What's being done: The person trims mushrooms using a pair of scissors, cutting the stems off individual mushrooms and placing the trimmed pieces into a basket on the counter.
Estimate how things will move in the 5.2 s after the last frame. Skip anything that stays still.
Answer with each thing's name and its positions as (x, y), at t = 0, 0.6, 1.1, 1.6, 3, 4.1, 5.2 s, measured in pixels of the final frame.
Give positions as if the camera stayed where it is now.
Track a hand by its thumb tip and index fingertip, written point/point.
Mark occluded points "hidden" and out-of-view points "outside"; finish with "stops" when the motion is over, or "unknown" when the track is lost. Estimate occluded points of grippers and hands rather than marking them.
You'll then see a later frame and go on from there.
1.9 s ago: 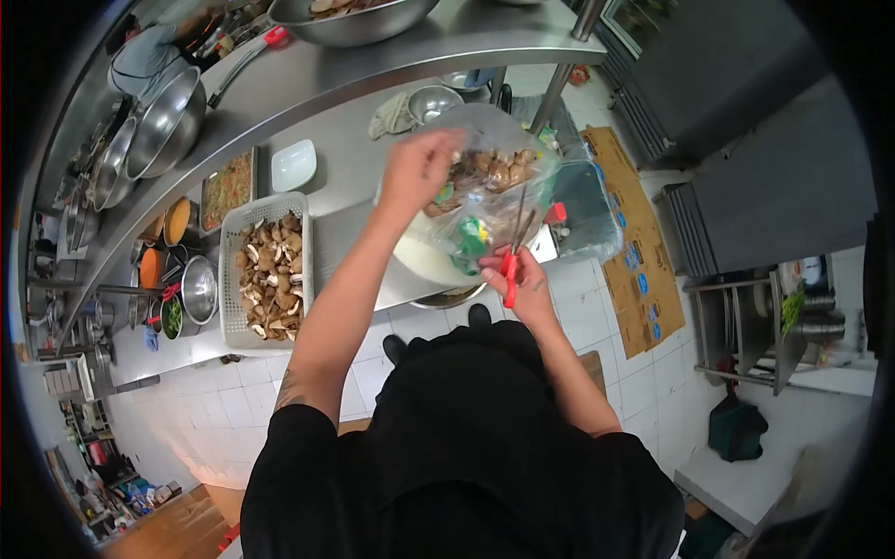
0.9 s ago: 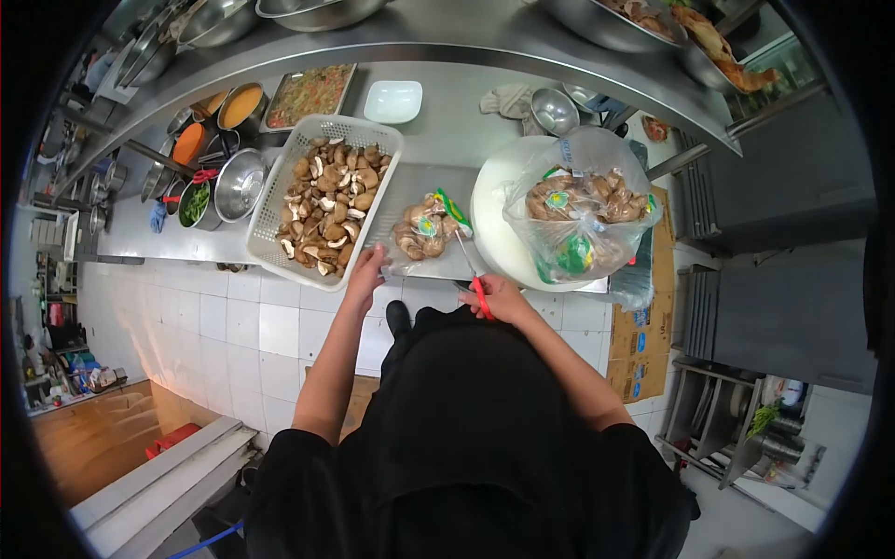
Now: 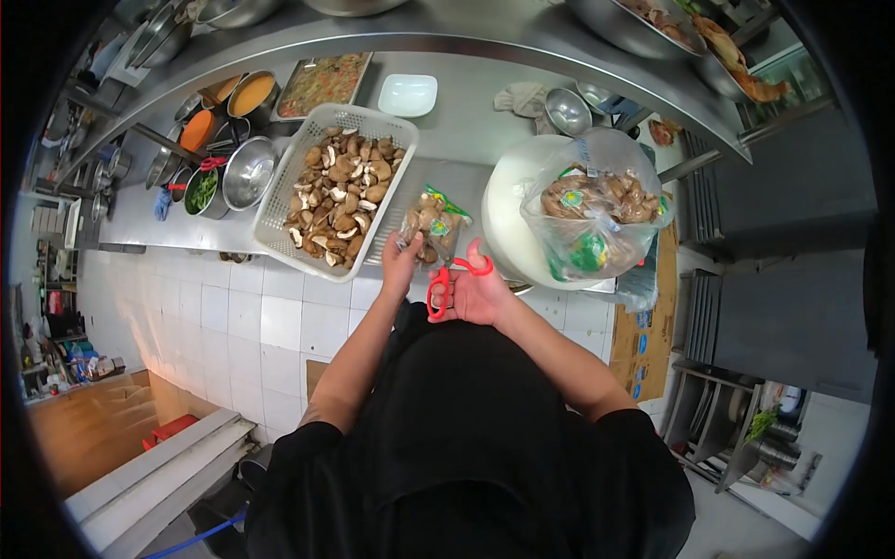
red-handled scissors: (445, 270) (504, 271) (454, 283) (440, 261) (484, 298) (506, 293) (462, 261)
left hand: (419, 234)/(418, 233) (418, 241)/(399, 226) (423, 225)/(433, 217) (428, 214)/(432, 207) (446, 175)/(428, 172) (427, 221)/(427, 214) (418, 217)/(420, 218)
right hand: (480, 237)/(435, 278) (513, 262)/(495, 290) (454, 307)/(445, 249) (449, 272)/(450, 242) (486, 324)/(492, 289) (494, 318)/(507, 287) (451, 290)/(476, 274)

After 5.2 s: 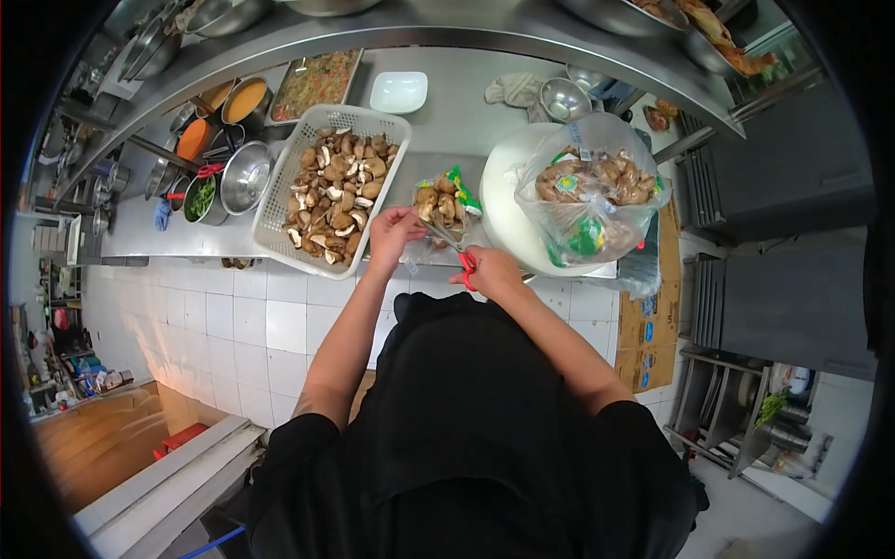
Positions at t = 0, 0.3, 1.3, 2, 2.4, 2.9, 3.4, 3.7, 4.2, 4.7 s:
red-handled scissors: (460, 252) (456, 257) (384, 242) (483, 258) (469, 241) (463, 252) (463, 258) stops
shiitake mushroom: hidden hidden hidden (436, 199) (432, 200) (424, 218) (426, 223) (424, 220) (429, 217) (423, 199)
left hand: (414, 210)/(417, 212) (413, 210)/(414, 212) (321, 216)/(319, 213) (437, 193)/(432, 195) (425, 192)/(429, 191) (414, 213)/(418, 207) (414, 218)/(419, 214) (412, 213)/(414, 216) (419, 207)/(425, 214) (413, 198)/(413, 192)
right hand: (450, 281)/(475, 264) (444, 281)/(462, 279) (377, 272)/(387, 262) (470, 284)/(485, 269) (460, 269)/(481, 253) (459, 280)/(477, 259) (459, 286)/(477, 269) (446, 286)/(471, 285) (446, 274)/(462, 278) (446, 277)/(454, 279)

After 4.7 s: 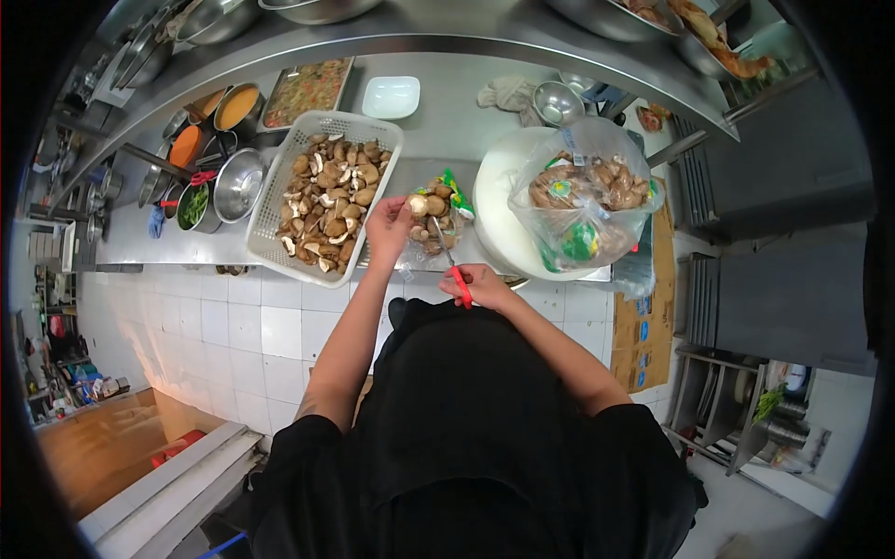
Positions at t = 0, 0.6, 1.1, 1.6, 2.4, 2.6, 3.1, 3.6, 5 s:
red-handled scissors: (453, 266) (367, 250) (459, 264) (472, 261) (450, 265) (454, 262) (452, 256) (427, 249) (475, 270)
shiitake mushroom: (417, 205) (337, 223) hidden hidden hidden hidden hidden hidden hidden
shiitake mushroom: hidden hidden hidden (427, 205) (414, 223) (416, 222) (418, 224) (400, 201) hidden
left hand: (407, 205)/(406, 198) (322, 226)/(324, 222) (416, 211)/(414, 199) (414, 203)/(420, 192) (401, 220)/(408, 213) (407, 220)/(410, 209) (416, 225)/(413, 214) (392, 202)/(387, 200) (423, 204)/(419, 204)
right hand: (441, 284)/(448, 285) (363, 279)/(373, 268) (448, 285)/(447, 274) (458, 292)/(481, 274) (438, 290)/(461, 292) (443, 288)/(464, 284) (446, 252)/(440, 267) (415, 267)/(423, 264) (463, 298)/(479, 287)

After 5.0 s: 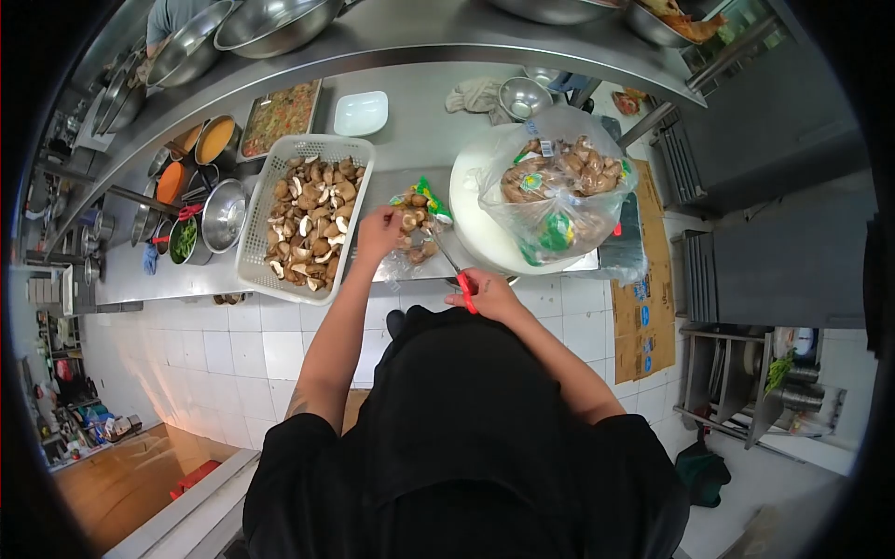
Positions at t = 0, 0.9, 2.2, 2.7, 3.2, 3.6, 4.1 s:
red-handled scissors: (457, 273) (461, 273) (438, 268) (433, 267) (382, 258) (359, 264) (454, 273)
shiitake mushroom: (406, 221) (411, 219) (403, 236) (401, 217) (355, 230) hidden hidden
left hand: (400, 214)/(397, 215) (408, 222)/(402, 213) (396, 230)/(397, 231) (395, 220)/(393, 216) (344, 235)/(343, 230) (289, 244)/(284, 241) (407, 223)/(402, 206)
right hand: (448, 301)/(464, 289) (453, 299)/(471, 286) (431, 295)/(453, 289) (426, 278)/(429, 286) (375, 282)/(385, 273) (356, 293)/(363, 283) (444, 295)/(449, 285)

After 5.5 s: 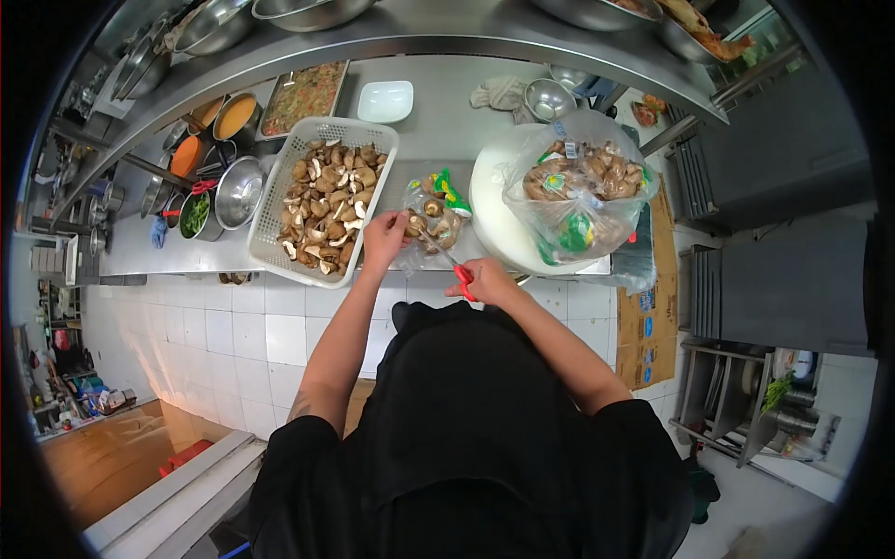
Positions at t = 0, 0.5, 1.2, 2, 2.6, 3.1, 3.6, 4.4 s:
red-handled scissors: (456, 266) (448, 257) (458, 260) (372, 246) (473, 264) (455, 251) (447, 256) (425, 255)
shiitake mushroom: (415, 224) (415, 224) (420, 204) hidden hidden hidden hidden hidden
shiitake mushroom: hidden hidden hidden hidden (433, 206) (415, 215) (414, 220) (400, 220)
left hand: (406, 211)/(407, 216) (404, 210)/(412, 218) (408, 201)/(407, 198) (297, 221)/(298, 222) (432, 216)/(431, 195) (409, 224)/(412, 207) (401, 227)/(405, 211) (391, 224)/(388, 217)
right hand: (447, 295)/(472, 286) (444, 281)/(465, 268) (446, 277)/(454, 281) (363, 272)/(377, 266) (460, 287)/(474, 280) (448, 280)/(467, 261) (442, 284)/(463, 267) (416, 276)/(439, 275)

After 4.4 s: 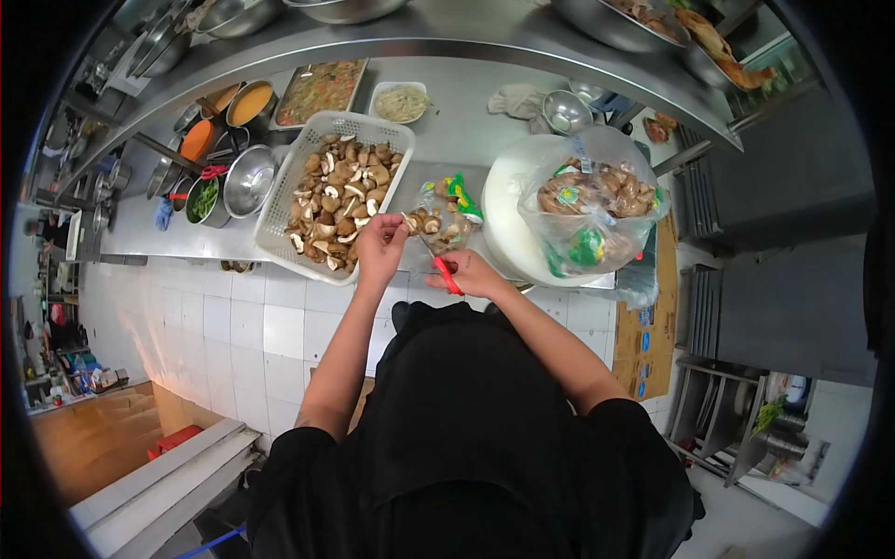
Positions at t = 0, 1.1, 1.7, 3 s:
red-handled scissors: (435, 259) (477, 273) (470, 258) (381, 245)
left hand: (404, 225)/(400, 218) (426, 228)/(432, 213) (428, 222)/(432, 208) (318, 221)/(309, 210)
right hand: (425, 279)/(447, 279) (463, 292)/(470, 287) (460, 285)/(480, 271) (370, 275)/(393, 261)

